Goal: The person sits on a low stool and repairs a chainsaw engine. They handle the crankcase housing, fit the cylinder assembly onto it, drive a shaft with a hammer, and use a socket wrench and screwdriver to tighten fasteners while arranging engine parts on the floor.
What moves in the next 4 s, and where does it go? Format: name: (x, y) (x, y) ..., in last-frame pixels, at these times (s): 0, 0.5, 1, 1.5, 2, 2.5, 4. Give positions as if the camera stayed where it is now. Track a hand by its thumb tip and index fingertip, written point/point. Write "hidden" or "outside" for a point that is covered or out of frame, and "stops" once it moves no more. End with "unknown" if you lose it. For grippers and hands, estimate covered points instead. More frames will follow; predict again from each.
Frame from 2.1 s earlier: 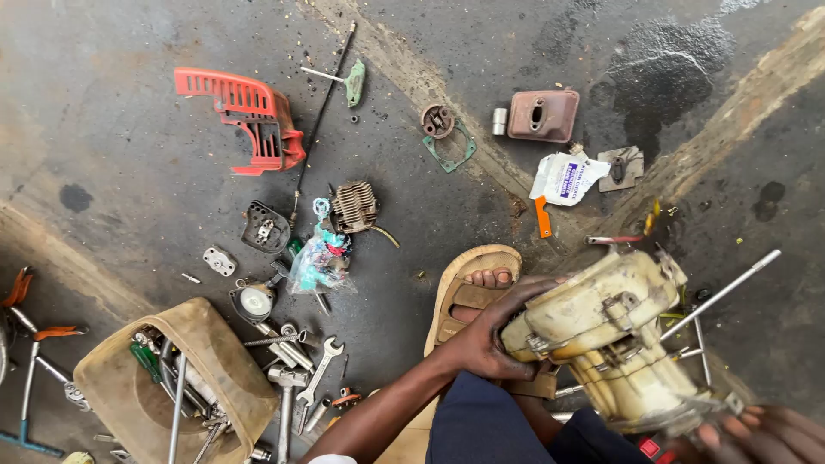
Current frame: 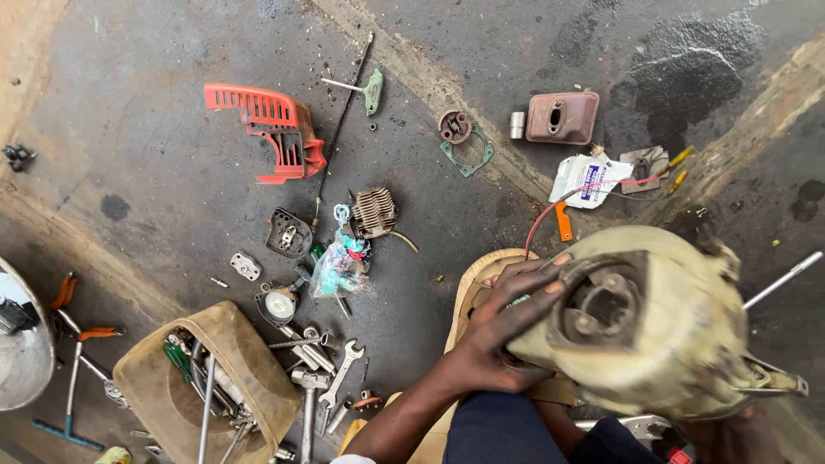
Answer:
cream engine crankcase housing: (644, 322) (692, 365) (679, 327) (650, 308) (628, 294) (607, 274) (644, 301)
small multicoloured rag wad: hidden (563, 323) (532, 308) (515, 293) hidden hidden (561, 357)
left hand: (553, 379)/(560, 292) (617, 404)/(648, 378) (600, 394)/(619, 331) (573, 379)/(578, 293) (567, 369)/(566, 294) (563, 350)/(562, 283) (567, 314)/(585, 285)

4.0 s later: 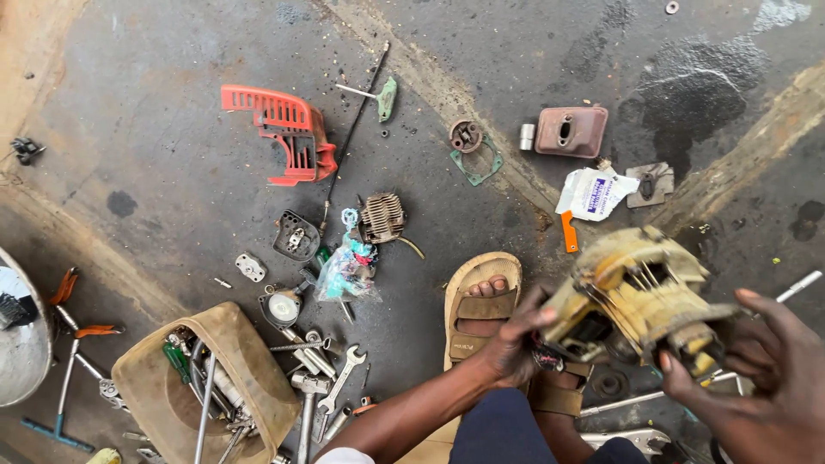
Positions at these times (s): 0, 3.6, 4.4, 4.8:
cream engine crankcase housing: (629, 303) (680, 353) (538, 292) (529, 280)
left hand: (554, 315)/(573, 288) (616, 425)/(599, 315) (508, 317)/(539, 284) (514, 342)/(536, 271)

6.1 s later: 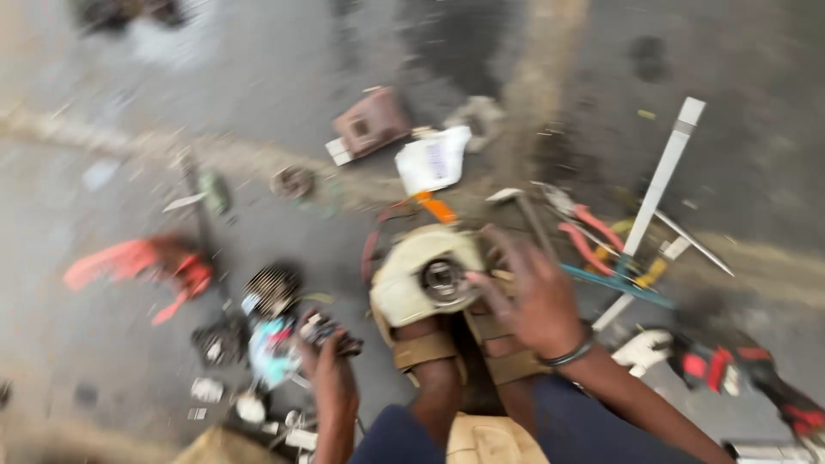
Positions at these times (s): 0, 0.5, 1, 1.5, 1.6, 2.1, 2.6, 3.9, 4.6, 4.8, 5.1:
cream engine crankcase housing: (428, 275) (465, 262) (456, 277) (456, 277) (456, 277) (455, 266) (507, 316) (577, 265) (525, 274) stops
finned engine cylinder: (272, 291) (272, 291) (272, 291) (272, 291) (272, 291) (243, 305) (248, 286) stops
rusty brown muffler: (371, 122) (371, 122) (371, 122) (371, 122) (371, 122) (371, 122) (371, 122) (371, 122) (267, 153) (253, 186) (261, 192)
small multicoloured rag wad: (329, 335) (513, 287) (593, 315) stops
left hand: (340, 328)/(319, 309) (508, 341)/(479, 258) (431, 328)/(401, 277) (390, 352)/(351, 313) (351, 353)/(304, 321) (273, 320)/(223, 288) (282, 348)/(235, 333) (372, 253)/(341, 218) (293, 173)/(232, 142) (284, 188)/(230, 176) (301, 201)/(248, 184)
right hand: (472, 280)/(490, 231) (533, 290)/(521, 268) (611, 262)/(618, 251) (501, 317)/(538, 243) (450, 372)/(437, 298) (470, 322)/(422, 253) (500, 356)/(493, 310) (561, 321)/(612, 240) (511, 328)/(535, 268) stops

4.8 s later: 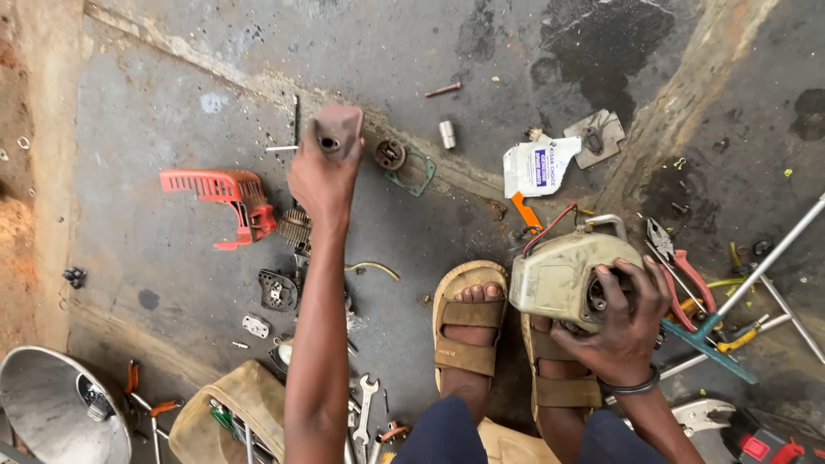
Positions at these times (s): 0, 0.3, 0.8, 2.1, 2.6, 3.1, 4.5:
cream engine crankcase housing: (576, 277) (575, 280) (521, 266) (217, 253) (443, 230) (513, 268) (517, 279)
rusty brown muffler: (335, 133) (349, 141) (373, 163) stops
long T-wrench with teal handle: (767, 264) (767, 264) (767, 264) (702, 251) (694, 274) (493, 259) (493, 259)
left hand: (360, 140)/(312, 119) (378, 157)/(334, 130) (516, 294)/(500, 256) (229, 355)/(236, 290) (438, 270)/(426, 248) (511, 305)/(465, 268) (501, 308)/(465, 289)
right hand: (555, 321)/(598, 270) (555, 321)/(602, 275) (535, 313)/(549, 266) (679, 257)/(703, 244) (683, 304)/(692, 299) (774, 322)/(795, 312) (524, 282)/(524, 267)

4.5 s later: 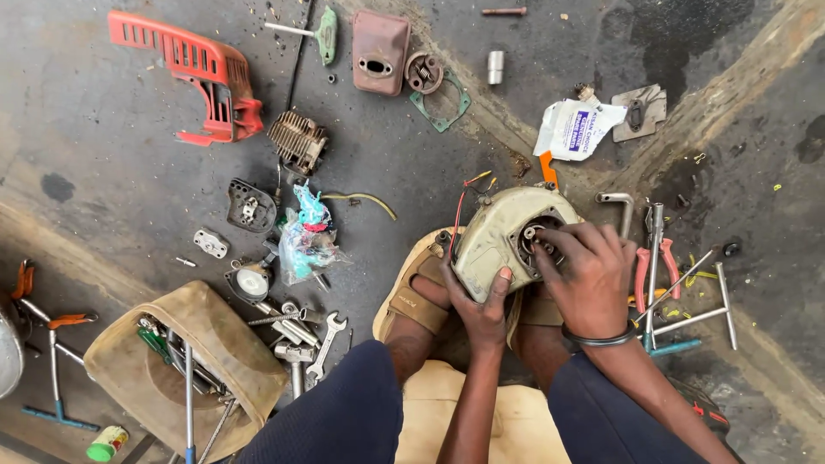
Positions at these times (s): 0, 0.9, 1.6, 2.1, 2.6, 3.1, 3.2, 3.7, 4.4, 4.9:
cream engine crankcase housing: (513, 240) (511, 244) (518, 246) (513, 236) (510, 236) (511, 237) (512, 238) (511, 238) (513, 229) (520, 224)
short chrome socket: (495, 67) (495, 67) (495, 67) (511, 146) (529, 237) stops
L-shaped steel socket wrench: (625, 217) (625, 217) (625, 217) (625, 217) (625, 217) (625, 217) (625, 217) (625, 217) (625, 217) (629, 238)
left hand: (504, 272)/(460, 241) (504, 274)/(459, 244) (504, 281)/(463, 248) (501, 271)/(463, 243) (501, 269)/(464, 241) (504, 270)/(466, 242) (504, 270)/(465, 242) (505, 272)/(465, 244) (535, 259)/(508, 219) (538, 246)/(528, 226)
right hand: (539, 251)/(544, 235) (535, 251)/(546, 239) (538, 97)/(568, 70) (591, 193)/(595, 157) (543, 253)/(544, 227) (539, 252)/(545, 231) (537, 248)/(551, 236) (531, 244)/(569, 248) (558, 248)/(540, 228) (617, 232)/(646, 231)

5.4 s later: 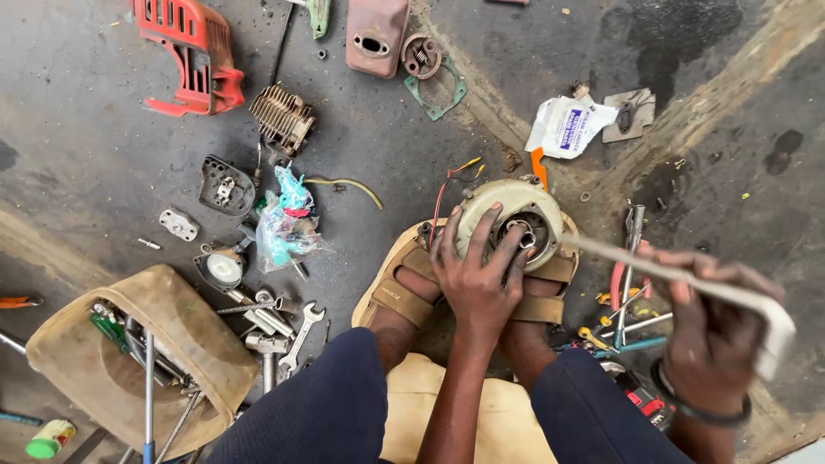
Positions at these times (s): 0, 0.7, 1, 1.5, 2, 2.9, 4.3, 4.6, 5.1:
short chrome socket: (526, 240) (529, 240) (518, 247) (516, 242) (503, 241) (508, 244) (492, 243) (503, 240) (485, 249)
L-shaped steel socket wrench: (690, 280) (573, 296) (571, 290) (576, 302) (567, 306) (527, 264) (531, 290) (547, 282) (518, 283)
left hand: (527, 251)/(520, 229) (536, 265)/(523, 224) (540, 271)/(524, 225) (534, 267)/(519, 224) (536, 263)/(503, 211) (544, 255)/(485, 192) (540, 266)/(487, 178) (544, 265)/(484, 180) (542, 261)/(471, 180)
right hand: (678, 279)/(708, 267) (560, 321)/(569, 315) (544, 344)/(597, 303) (622, 341)/(566, 268) (627, 321)/(611, 280) (584, 369)/(557, 379) (561, 370)/(548, 364) (599, 303)/(597, 289) (577, 330)/(543, 310)

